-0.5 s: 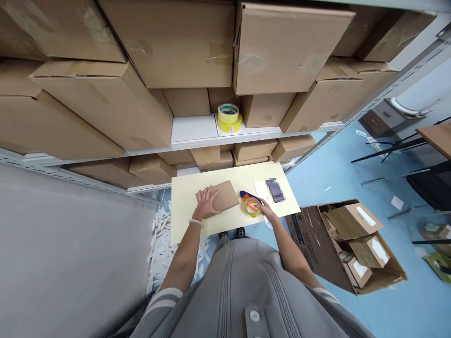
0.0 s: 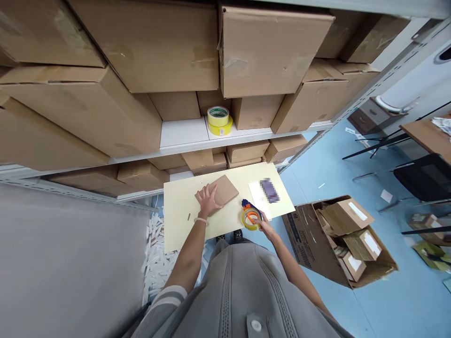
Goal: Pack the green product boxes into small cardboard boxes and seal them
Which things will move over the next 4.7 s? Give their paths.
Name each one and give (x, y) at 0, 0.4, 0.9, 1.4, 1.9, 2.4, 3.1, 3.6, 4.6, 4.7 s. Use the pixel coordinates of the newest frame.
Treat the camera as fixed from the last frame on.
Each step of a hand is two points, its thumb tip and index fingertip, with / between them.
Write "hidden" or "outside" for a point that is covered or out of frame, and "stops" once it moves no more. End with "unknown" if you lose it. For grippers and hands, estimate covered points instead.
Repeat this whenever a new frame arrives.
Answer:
blue and orange tape dispenser: (251, 215) (247, 208) (249, 204) (246, 206) (245, 201) (242, 203) (245, 212) (236, 172) (188, 132) (187, 132)
right hand: (255, 221)/(256, 211) (251, 214)/(251, 203) (253, 207)/(251, 198) (250, 211)/(247, 197) (245, 201)/(245, 195) (244, 205)/(244, 206) (251, 215)/(249, 204) (241, 173)/(242, 162) (192, 130)/(201, 127) (190, 130)/(200, 121)

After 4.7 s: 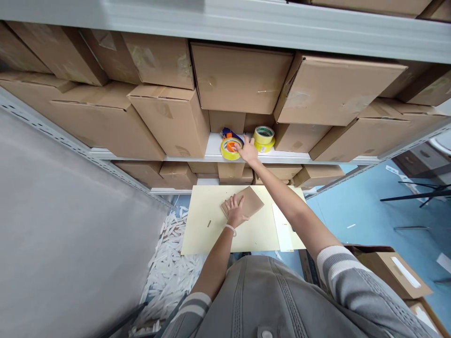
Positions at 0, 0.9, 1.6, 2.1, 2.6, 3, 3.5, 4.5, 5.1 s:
small taped cardboard box: (242, 205) (243, 206) (249, 208) (244, 214) (244, 214) (244, 214) (241, 217) (242, 214) (239, 209)
left hand: (249, 220)/(242, 197) (234, 225)/(224, 219) (223, 215)/(223, 209) (221, 216)/(220, 212) unknown
right hand: (235, 143)/(244, 137) (265, 201)/(263, 200) (277, 198)/(269, 194) (267, 210)/(262, 204) (270, 218)/(262, 213) (270, 209)/(263, 204) (262, 213)/(258, 208) (271, 215)/(264, 210) unknown

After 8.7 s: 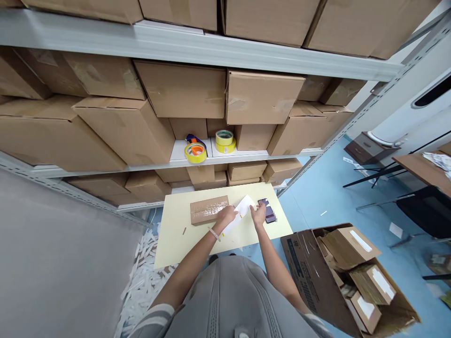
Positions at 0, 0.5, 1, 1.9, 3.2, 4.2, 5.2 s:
white label with yellow mark: (230, 223) (216, 209) (209, 207) (204, 199) (195, 211) (218, 187) (212, 197)
plain white label: (245, 205) (230, 208) (225, 205) (238, 204) (239, 216) stops
left hand: (239, 214)/(236, 216) (220, 202)/(219, 207) (212, 199)/(215, 203) (199, 196)/(201, 198) (193, 203)/(194, 209) (225, 200)/(231, 187) (217, 201)/(225, 195)
right hand: (250, 206)/(254, 202) (224, 199)/(224, 202) (218, 195)/(219, 199) (241, 184)/(239, 188) (250, 192)/(251, 191) (230, 193)/(225, 199) (222, 199)/(219, 200)

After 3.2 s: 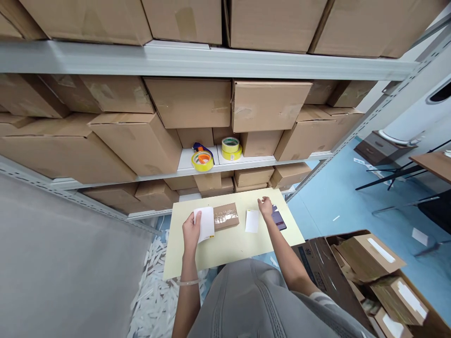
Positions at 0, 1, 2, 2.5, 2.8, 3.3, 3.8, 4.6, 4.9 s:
white label with yellow mark: (204, 223) (230, 199) (227, 208) (220, 211) (199, 217) (104, 259) outside outside outside
white label backing paper: hidden hidden hidden hidden hidden (131, 244) (70, 294) (66, 265) (51, 282)
left hand: (201, 213)/(203, 218) (235, 211)/(240, 197) (226, 213)/(234, 206) (221, 214)/(224, 213) (193, 218)/(197, 218) (74, 286)/(85, 281) outside outside outside
right hand: (259, 199)/(260, 198) (239, 203)/(234, 209) (232, 210)/(229, 211) (224, 215)/(222, 216) (206, 220)/(204, 222) (149, 232)/(148, 235) (98, 253)/(97, 256) (78, 249)/(78, 252) (59, 270)/(50, 268)

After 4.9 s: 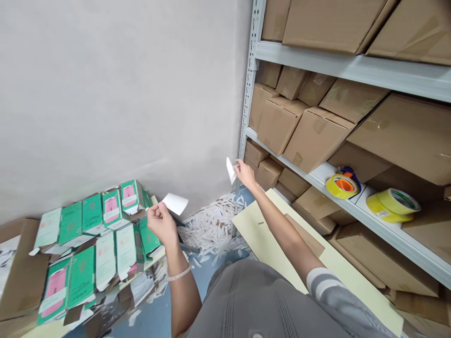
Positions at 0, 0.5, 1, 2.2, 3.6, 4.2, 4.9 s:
white label with yellow mark: (175, 203) (188, 197) (262, 187) (370, 246) (302, 234) stops
left hand: (163, 204)/(162, 207) (178, 198)/(176, 199) (256, 181)/(253, 178) (346, 228)/(336, 230) (293, 224)/(292, 225) (293, 224)/(287, 219) (298, 237)/(302, 231)
right hand: (236, 168)/(234, 164) (233, 174)/(232, 164) (260, 195)/(261, 188) (412, 266)/(403, 266) (315, 247)/(314, 248) (317, 249)/(320, 251) (302, 242)/(307, 235)

